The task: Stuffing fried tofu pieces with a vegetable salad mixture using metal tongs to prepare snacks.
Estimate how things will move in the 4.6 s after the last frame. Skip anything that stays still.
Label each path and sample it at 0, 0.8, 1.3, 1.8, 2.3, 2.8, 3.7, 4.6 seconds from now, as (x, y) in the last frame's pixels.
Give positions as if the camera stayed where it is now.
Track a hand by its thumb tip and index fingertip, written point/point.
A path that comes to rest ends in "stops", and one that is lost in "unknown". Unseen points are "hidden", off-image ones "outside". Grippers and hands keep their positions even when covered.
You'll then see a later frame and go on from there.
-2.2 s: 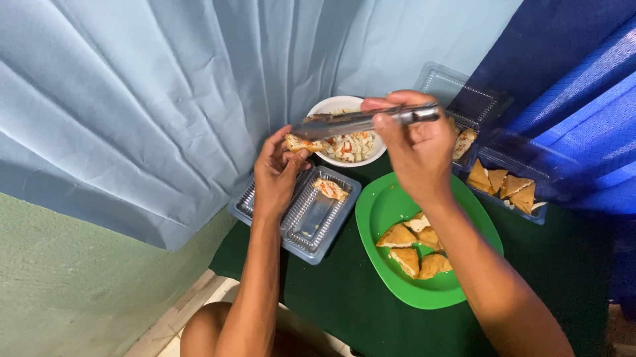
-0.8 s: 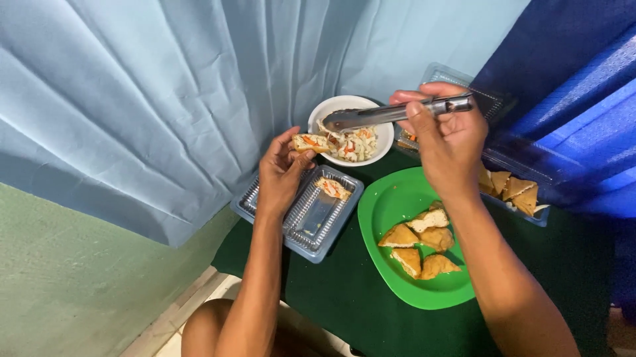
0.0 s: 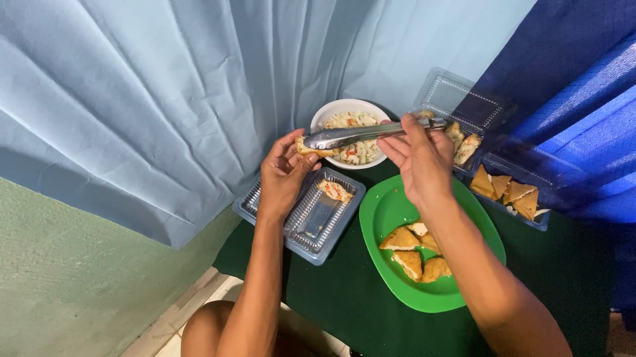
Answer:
metal tongs: (374, 132) (386, 129) (394, 126) (382, 127) (380, 130) (378, 133) (407, 114) (420, 117)
left hand: (318, 155)/(302, 129) (319, 158)/(307, 132) (321, 160)/(310, 134) (321, 160)/(311, 139) (321, 160)/(308, 138) (318, 154)/(302, 134) stops
right hand: (410, 117)/(407, 122) (420, 114)/(424, 109) (427, 112)/(434, 100) (426, 113)/(425, 113) (422, 113)/(417, 118) (380, 128)/(388, 120) (419, 97)/(430, 92) (434, 108)/(449, 93)

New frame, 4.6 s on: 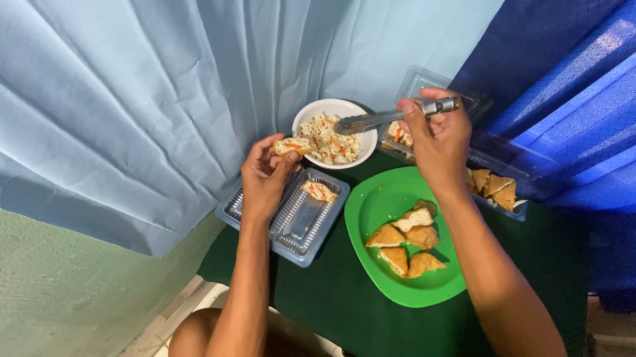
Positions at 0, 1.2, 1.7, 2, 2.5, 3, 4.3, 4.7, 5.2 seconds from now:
metal tongs: (396, 115) (408, 110) (403, 116) (398, 119) (410, 108) (411, 109) (379, 121) (370, 125) (362, 129)
left hand: (296, 154)/(281, 135) (301, 157)/(286, 136) (299, 155)/(285, 135) (299, 156)/(284, 135) (301, 157)/(286, 136) (301, 157)/(286, 136) (303, 161)/(292, 137) stops
right hand: (408, 106)/(422, 91) (432, 98)/(443, 91) (416, 106)/(429, 96) (406, 110)/(419, 98) (434, 94)/(443, 86) (434, 95)/(444, 88) (407, 104)/(414, 90) (404, 109)/(408, 102) (401, 114)/(398, 117)

